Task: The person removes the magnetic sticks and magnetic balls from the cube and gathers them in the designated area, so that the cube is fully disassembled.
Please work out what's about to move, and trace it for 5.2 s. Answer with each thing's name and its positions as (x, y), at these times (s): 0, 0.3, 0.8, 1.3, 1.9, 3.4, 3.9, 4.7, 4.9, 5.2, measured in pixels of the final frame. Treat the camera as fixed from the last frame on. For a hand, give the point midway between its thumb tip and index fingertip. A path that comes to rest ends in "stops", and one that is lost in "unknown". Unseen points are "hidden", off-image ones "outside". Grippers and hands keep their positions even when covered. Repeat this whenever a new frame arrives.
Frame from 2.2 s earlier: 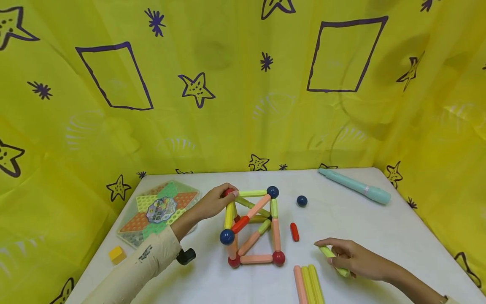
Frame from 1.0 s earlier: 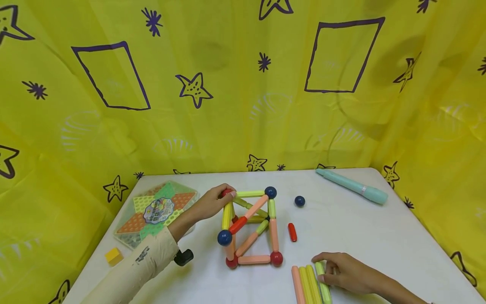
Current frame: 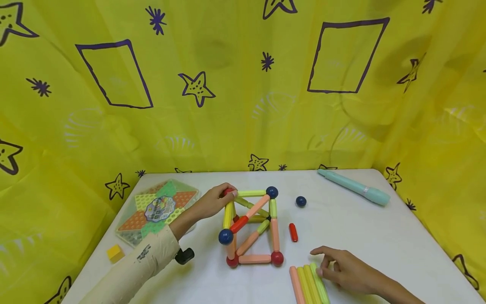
magnetic stick cube: (251, 228) (251, 228) (250, 228) (251, 228) (251, 228) (250, 229) (247, 224) (236, 215) stops
long pink stick: (276, 236) (276, 236) (276, 236) (276, 236) (278, 236) (287, 238) (306, 233) (331, 268) (331, 282) (330, 284)
short light green stick: (273, 209) (273, 209) (273, 209) (273, 209) (273, 209) (273, 209) (269, 205) (256, 196) stops
long pink stick: (258, 206) (258, 206) (258, 206) (258, 206) (258, 206) (258, 206) (254, 203) (241, 194) stops
short red stick: (239, 224) (239, 224) (239, 224) (239, 224) (239, 224) (239, 224) (235, 221) (224, 211) stops
blue magnetic ball: (226, 236) (226, 236) (226, 236) (226, 236) (226, 236) (226, 236) (222, 233) (210, 223) stops
left hand: (241, 195) (241, 195) (241, 195) (241, 195) (241, 195) (241, 195) (237, 191) (224, 183) stops
right hand: (316, 264) (301, 242) (274, 222) (276, 222) (277, 221) (286, 252) (304, 233) (326, 259) (329, 269) (328, 272)

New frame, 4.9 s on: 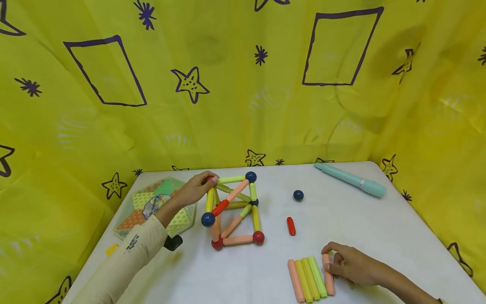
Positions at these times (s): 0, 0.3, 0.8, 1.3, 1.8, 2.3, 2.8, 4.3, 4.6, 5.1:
short light green stick: (253, 192) (253, 192) (253, 192) (253, 192) (253, 192) (256, 192) (261, 195) (300, 213) (302, 219) (297, 222)
right hand: (326, 262) (325, 265) (323, 262) (296, 215) (255, 192) (258, 190) (261, 191) (302, 215) (303, 221) (300, 225)

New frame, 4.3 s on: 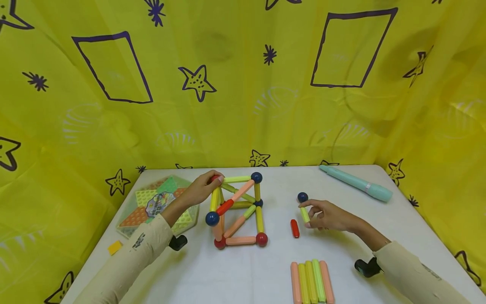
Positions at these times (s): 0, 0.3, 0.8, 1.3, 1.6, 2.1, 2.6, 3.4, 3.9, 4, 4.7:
short light green stick: (305, 215) (307, 221) (302, 225) stops
long pink stick: (243, 190) (243, 190) (243, 190) (243, 190) (243, 190) (243, 190) (243, 190) (243, 190) (244, 191) (245, 191) (253, 195)
right hand: (307, 217) (308, 224) (304, 228) (304, 228) (305, 228) (305, 219) (259, 200) (233, 207) (237, 209) (237, 209) (245, 205)

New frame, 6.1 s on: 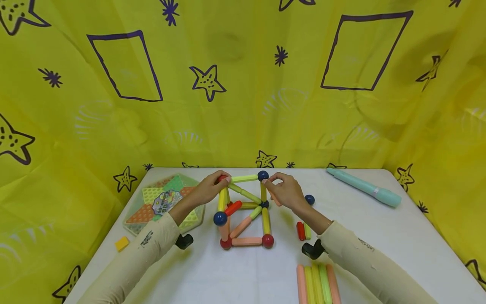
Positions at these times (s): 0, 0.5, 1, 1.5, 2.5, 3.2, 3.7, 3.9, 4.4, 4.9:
long pink stick: (273, 193) (277, 195) (291, 203) (321, 226) (346, 279) (341, 282) stops
right hand: (268, 183) (271, 183) (289, 195) (317, 216) (341, 266) (340, 265) (300, 199) (277, 181) (260, 181) (262, 177)

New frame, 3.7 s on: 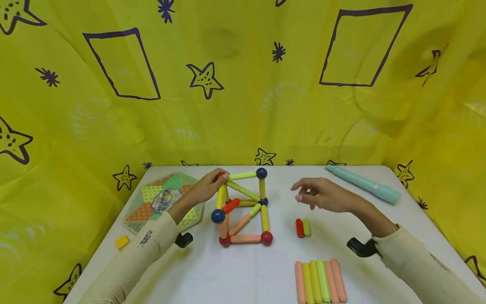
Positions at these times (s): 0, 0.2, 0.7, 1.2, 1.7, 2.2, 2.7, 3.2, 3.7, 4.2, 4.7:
short red stick: (231, 206) (231, 206) (231, 206) (231, 206) (231, 206) (233, 210) (240, 214) (282, 220) (322, 226) (314, 228) (312, 232)
right hand: (298, 197) (276, 179) (258, 178) (260, 175) (241, 204) (232, 218) (237, 220) (283, 212) (316, 221) (314, 225) (306, 219)

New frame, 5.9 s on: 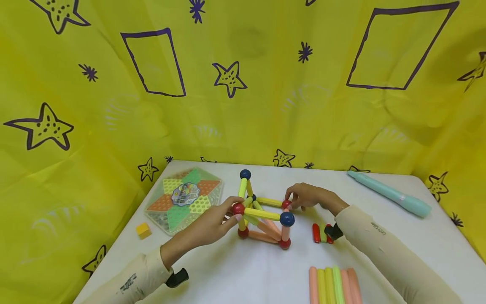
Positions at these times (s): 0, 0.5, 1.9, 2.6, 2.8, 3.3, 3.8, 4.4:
blue magnetic ball: (287, 219) (288, 215) (290, 214) (289, 212) (289, 211) (290, 210) (292, 207) (306, 198)
left hand: (247, 209) (248, 206) (249, 186) (261, 172) stops
right hand: (291, 207) (294, 203) (286, 218) (284, 216) (284, 214) (285, 213) (288, 214) (305, 200)

